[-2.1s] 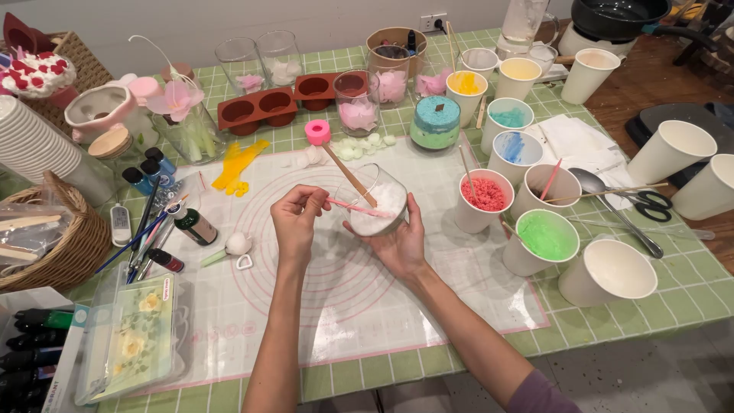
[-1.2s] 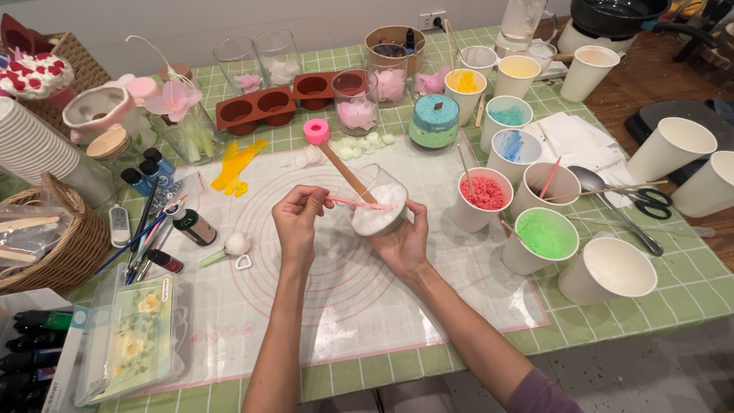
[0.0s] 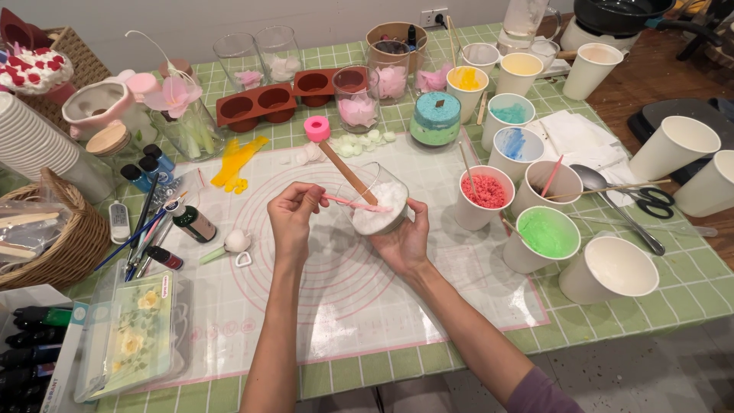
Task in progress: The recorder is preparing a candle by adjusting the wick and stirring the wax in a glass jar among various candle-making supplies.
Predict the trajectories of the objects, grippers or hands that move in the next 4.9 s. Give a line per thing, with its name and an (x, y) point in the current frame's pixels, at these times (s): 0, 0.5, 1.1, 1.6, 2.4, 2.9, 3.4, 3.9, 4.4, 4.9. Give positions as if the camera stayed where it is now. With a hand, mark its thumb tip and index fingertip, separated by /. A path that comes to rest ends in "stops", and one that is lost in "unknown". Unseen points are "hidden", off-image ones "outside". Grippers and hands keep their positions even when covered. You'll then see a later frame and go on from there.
pink stirring stick: (354, 204) (351, 206) (368, 200) (367, 207) (366, 213) (363, 210) (365, 214) (366, 217) (361, 214) (360, 197)
left hand: (319, 187)/(323, 191) (318, 188)/(322, 191) (332, 190)/(336, 192) (335, 192)/(337, 196) (334, 194)/(338, 199) (329, 193)/(333, 196) (333, 193)/(336, 198) (335, 195)/(338, 199) (330, 193)/(332, 197) (324, 186)/(329, 188)
right hand: (411, 197)/(372, 187) (409, 195)/(369, 187) (421, 192)/(386, 186) (428, 188)/(390, 186) (421, 188)/(384, 185) (421, 188)/(384, 185) stops

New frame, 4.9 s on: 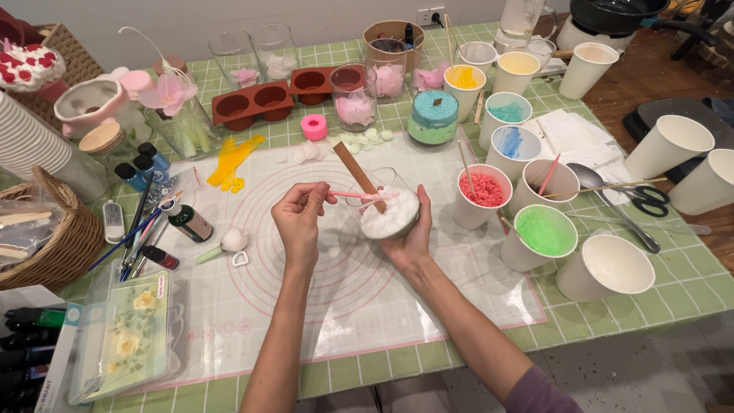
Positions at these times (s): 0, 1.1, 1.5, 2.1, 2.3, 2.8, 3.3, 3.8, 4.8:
pink stirring stick: (359, 195) (365, 206) (368, 210) stops
left hand: (322, 185)/(328, 187) (335, 189)/(338, 195) (333, 189)/(337, 195) (338, 194)/(340, 199) (336, 194)/(340, 199) (337, 193)/(339, 199) (335, 193)/(337, 200) (332, 192)/(334, 198) (338, 193)/(341, 199)

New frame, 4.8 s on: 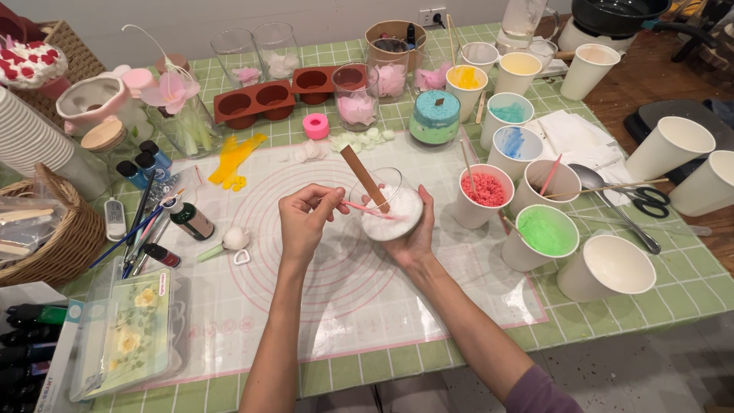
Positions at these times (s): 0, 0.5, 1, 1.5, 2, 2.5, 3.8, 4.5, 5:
glass jar with white wax and wooden wick: (390, 205) (387, 207) (388, 208) (387, 207) (386, 207) (380, 209) (376, 200) (382, 202) (382, 203)
pink stirring stick: (370, 211) (359, 212) (371, 208) (372, 214) (369, 216) (366, 216) (345, 196) (369, 211) (368, 210)
left hand: (340, 191)/(343, 197) (332, 191)/(333, 198) (335, 191)/(338, 196) (336, 194)/(339, 199) (337, 195)/(339, 199) (333, 195)/(335, 199) (309, 184)/(313, 185) (334, 192)/(337, 195) (333, 192)/(336, 196)
right hand: (424, 186)/(381, 183) (422, 185)/(378, 182) (423, 186)/(379, 184) (423, 186)/(378, 184) (421, 186)/(376, 184) (411, 184)/(364, 186) (412, 182)/(374, 183) stops

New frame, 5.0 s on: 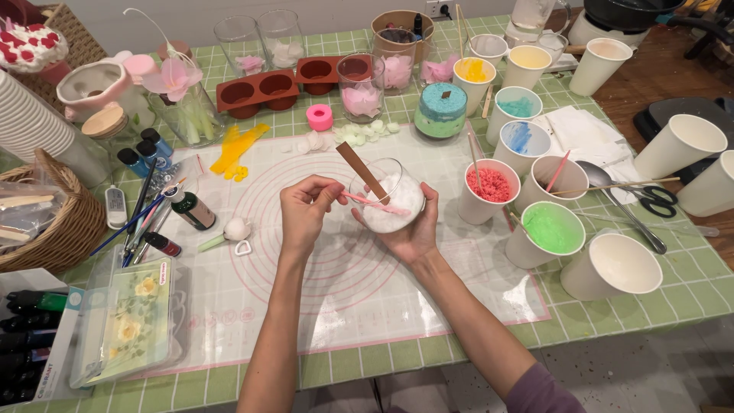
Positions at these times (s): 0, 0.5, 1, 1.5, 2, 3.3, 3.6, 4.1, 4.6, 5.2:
left hand: (339, 184)/(342, 188) (340, 188)/(343, 192) (337, 184)/(340, 189) (341, 187)/(342, 190) (338, 188)/(340, 191) (354, 189)/(357, 191) (349, 190)/(349, 192) stops
right hand: (425, 181)/(380, 171) (424, 180)/(377, 171) (421, 181)/(376, 169) (419, 180)/(375, 170) (421, 180)/(376, 171) (439, 183)/(406, 175) (437, 183)/(400, 175) (436, 182)/(398, 174) stops

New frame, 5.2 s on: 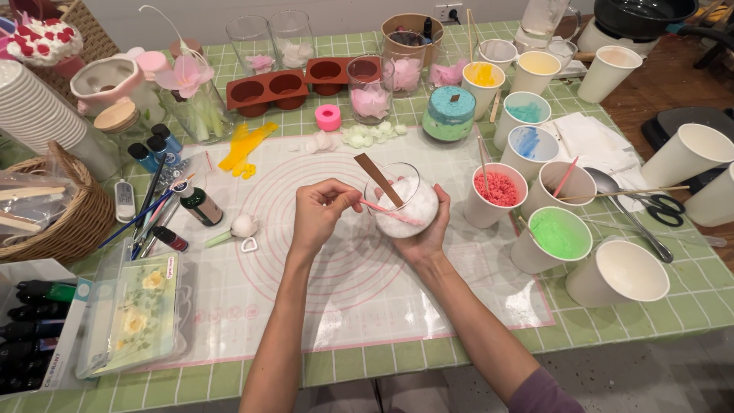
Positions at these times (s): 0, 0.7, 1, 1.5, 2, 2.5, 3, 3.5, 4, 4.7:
pink stirring stick: (389, 212) (383, 213) (381, 213) (381, 219) (378, 217) (376, 210) (388, 199) (380, 200) (382, 206) (380, 206)
left hand: (357, 194)/(358, 197) (351, 193)/(353, 196) (350, 193)/(351, 197) (351, 196)/(353, 199) (346, 195)/(348, 197) (343, 190)/(346, 192) (352, 183)/(356, 188) (342, 181)/(347, 187) (349, 188)/(352, 191) (345, 187)/(349, 190)
right hand: (440, 184)/(401, 176) (435, 183)/(394, 175) (434, 183)/(393, 177) (431, 183)/(388, 177) (430, 182)/(388, 178) (431, 179)/(382, 178) (445, 183)/(393, 179) (438, 181)/(388, 181) stops

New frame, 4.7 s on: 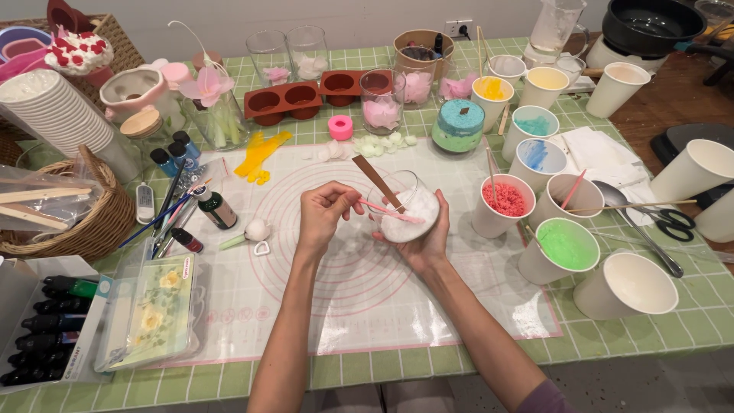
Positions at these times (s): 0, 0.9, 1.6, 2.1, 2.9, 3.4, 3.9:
glass jar with white wax and wooden wick: (405, 208) (404, 205) (404, 205) (404, 205) (409, 205) (505, 198) (551, 196)
pink stirring stick: (389, 213) (384, 206) (387, 209) (383, 211) (392, 210) (491, 184) (537, 175)
left hand: (356, 193)/(360, 197) (350, 188)/(353, 192) (354, 191)/(357, 196) (351, 191)/(353, 195) (359, 189)/(361, 192) (462, 156)/(466, 159) (510, 142)/(515, 144)
right hand: (440, 190)/(393, 187) (440, 192)/(401, 185) (441, 192)/(402, 183) (440, 191)/(401, 182) (445, 191)/(408, 185) (552, 191)/(498, 176) (604, 193)/(549, 172)

